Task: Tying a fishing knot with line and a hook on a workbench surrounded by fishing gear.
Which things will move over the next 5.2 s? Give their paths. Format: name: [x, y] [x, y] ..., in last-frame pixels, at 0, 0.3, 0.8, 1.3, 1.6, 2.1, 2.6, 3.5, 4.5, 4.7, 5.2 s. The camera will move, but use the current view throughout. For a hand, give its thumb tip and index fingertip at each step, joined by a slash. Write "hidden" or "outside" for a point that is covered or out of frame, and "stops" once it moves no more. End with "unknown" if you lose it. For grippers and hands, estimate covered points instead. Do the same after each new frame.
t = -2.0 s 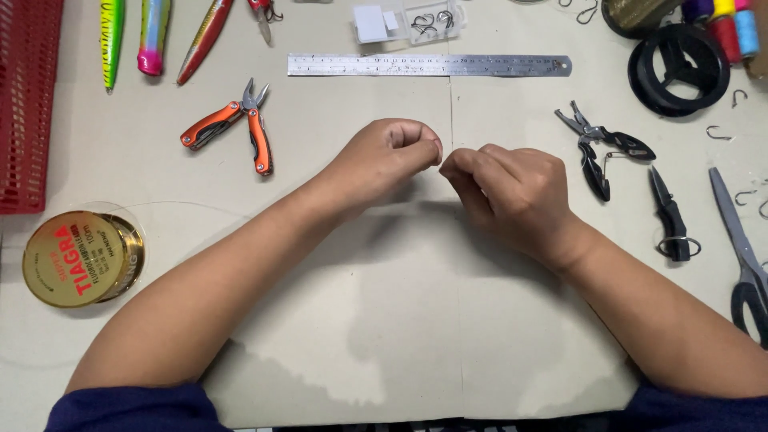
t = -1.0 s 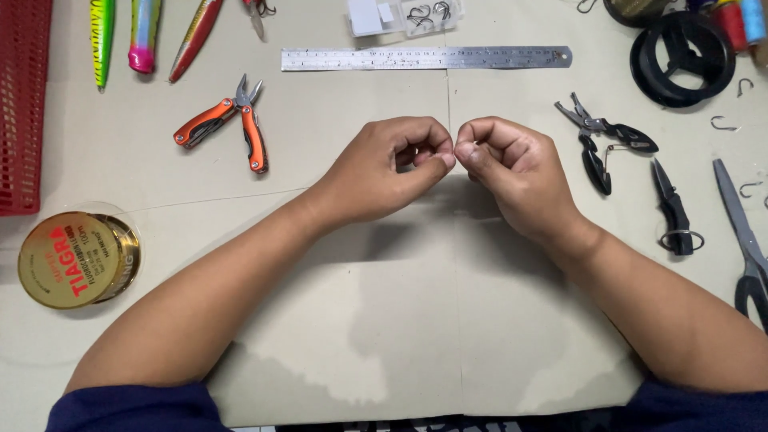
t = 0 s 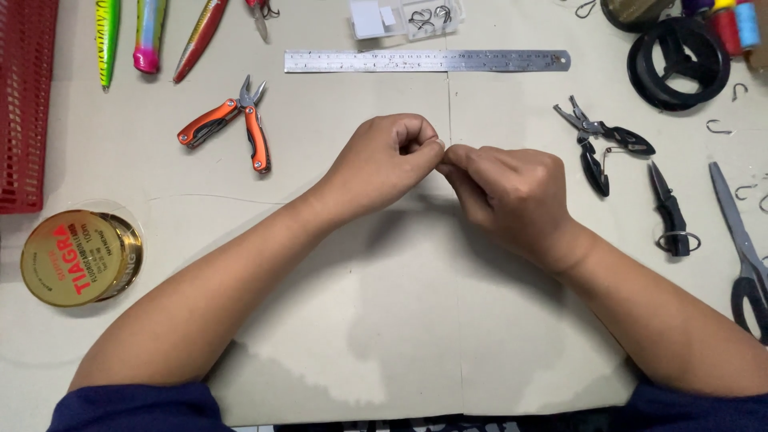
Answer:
clear fishing line: [440, 158] [452, 154] [444, 161] [439, 163] [437, 165] [440, 170] [448, 164] [445, 152] [443, 153] [447, 150] [455, 145]
left hand: [439, 149]/[437, 163] [438, 153]/[444, 156] [438, 147]/[440, 171] [438, 147]/[426, 172] [436, 150]/[427, 171] [446, 154]/[439, 175] [432, 171]/[440, 165] [435, 153]/[436, 147] [436, 146]/[426, 144] [438, 150]/[429, 152] [442, 150]/[449, 151]
right hand: [449, 158]/[448, 163] [461, 151]/[453, 154] [457, 157]/[450, 159] [458, 157]/[449, 164] [448, 170]/[441, 168] [449, 180]/[448, 172] [455, 160]/[446, 159] [450, 154]/[442, 154] [451, 156]/[447, 155] [455, 153]/[450, 153] [462, 142]/[454, 142]

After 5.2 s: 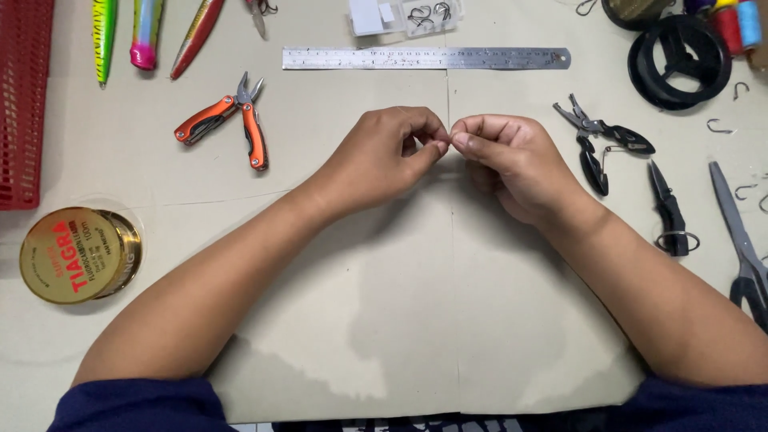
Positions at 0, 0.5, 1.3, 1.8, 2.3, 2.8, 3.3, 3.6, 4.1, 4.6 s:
left hand: [437, 146]/[444, 147] [436, 144]/[441, 155] [443, 117]/[446, 133] [436, 114]/[438, 134] [442, 143]/[442, 137] [433, 143]/[435, 142] [434, 141]/[443, 140] [436, 142]/[435, 145] [445, 142]/[445, 142] [437, 133]/[447, 134]
right hand: [457, 138]/[449, 139] [458, 135]/[448, 139] [451, 138]/[447, 138] [443, 143]/[441, 135] [454, 138]/[452, 138] [450, 142]/[450, 144] [453, 136]/[452, 138] [452, 136]/[451, 140] [452, 128]/[456, 125] [457, 134]/[454, 122]

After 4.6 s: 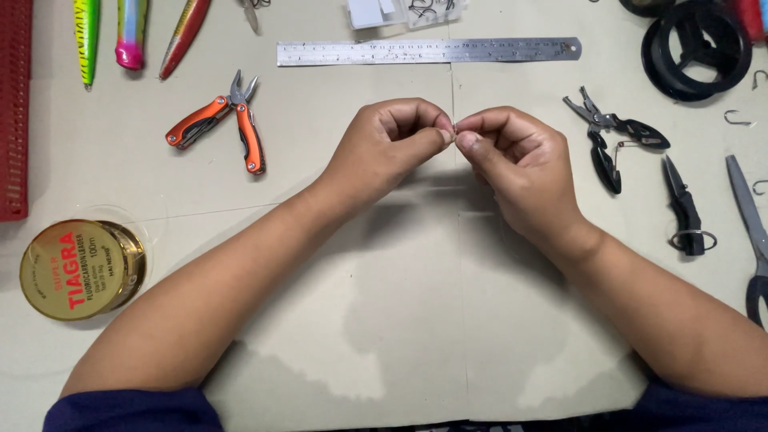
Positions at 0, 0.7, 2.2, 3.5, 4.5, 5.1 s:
clear fishing line: [455, 134] [452, 135] [458, 137] [453, 140] [462, 150] [459, 153]
left hand: [442, 136]/[453, 137] [444, 136]/[453, 139] [446, 141]/[450, 144] [443, 139]/[453, 141] [452, 149]/[465, 150] [453, 146]/[467, 149]
right hand: [463, 136]/[460, 124] [462, 137]/[465, 134] [469, 137]/[467, 136] [461, 144]/[460, 139] [466, 152]/[468, 150] [463, 148]/[464, 150]

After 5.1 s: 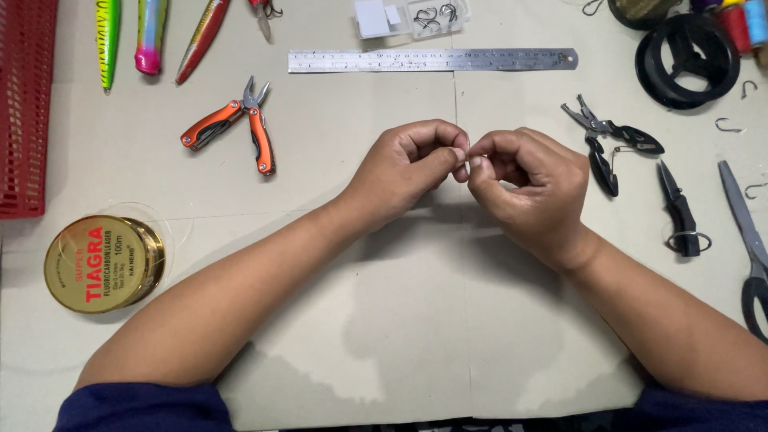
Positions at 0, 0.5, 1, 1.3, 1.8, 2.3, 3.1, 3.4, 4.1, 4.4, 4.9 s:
clear fishing line: [467, 157] [465, 147] [465, 153] [456, 163] [452, 173] [452, 158] [468, 161] [471, 156] [464, 148] stops
left hand: [461, 150]/[474, 154] [463, 142]/[474, 139] [457, 144]/[465, 147] [453, 153]/[464, 162] [452, 154]/[462, 161] [442, 145]/[453, 148] [452, 158]/[457, 164] [451, 162]/[472, 142] [456, 133]/[454, 138] stops
right hand: [471, 152]/[472, 154] [472, 142]/[475, 139] [472, 157]/[472, 156] [455, 180]/[453, 177] [455, 181]/[442, 194] [464, 178]/[445, 167] [494, 140]/[472, 128] [508, 128]/[482, 113] [474, 149]/[478, 122] [476, 139]/[493, 117] [474, 146]/[473, 123]

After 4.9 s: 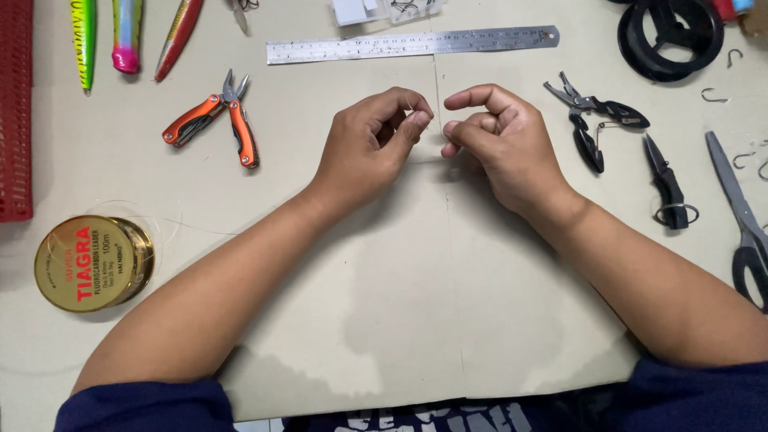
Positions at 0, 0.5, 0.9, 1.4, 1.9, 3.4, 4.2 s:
clear fishing line: [436, 127] [435, 126] [432, 121] [429, 118] [427, 117] [430, 147] [439, 142]
small fishing hook: hidden hidden hidden hidden hidden [449, 144] [470, 135]
left hand: [421, 112]/[428, 114] [421, 113]/[429, 117] [417, 106]/[418, 111] [415, 98]/[416, 106] [408, 95]/[410, 100] [405, 126]/[418, 120] [398, 129]/[410, 128]
right hand: [448, 126]/[446, 103] [439, 138]/[430, 114] [448, 120]/[446, 107] [453, 112]/[460, 91] [450, 115]/[458, 91] [459, 141]/[449, 136] [476, 133]/[475, 132]

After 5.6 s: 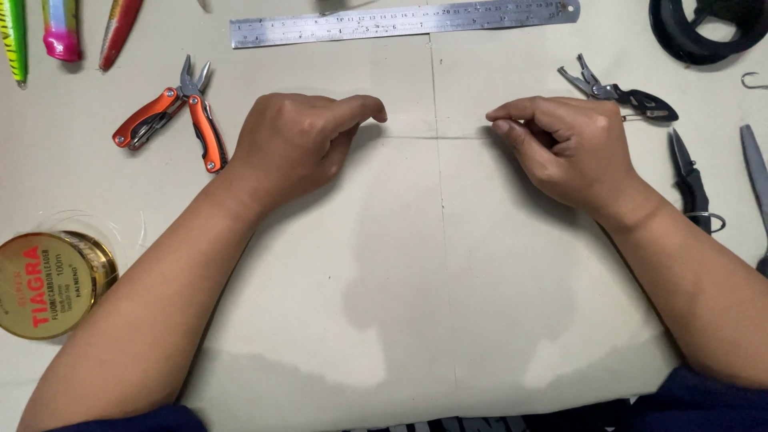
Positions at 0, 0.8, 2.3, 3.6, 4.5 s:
clear fishing line: [434, 125] [441, 120] [379, 155] [388, 163] [412, 159]
left hand: [338, 117]/[374, 120] [332, 103]/[359, 108] [247, 61]/[311, 110] [288, 77]/[330, 131] [384, 148]/[390, 145]
right hand: [498, 118]/[495, 119] [523, 102]/[518, 101] [477, 145]/[491, 160] [474, 137]/[516, 177] [473, 140]/[513, 179]

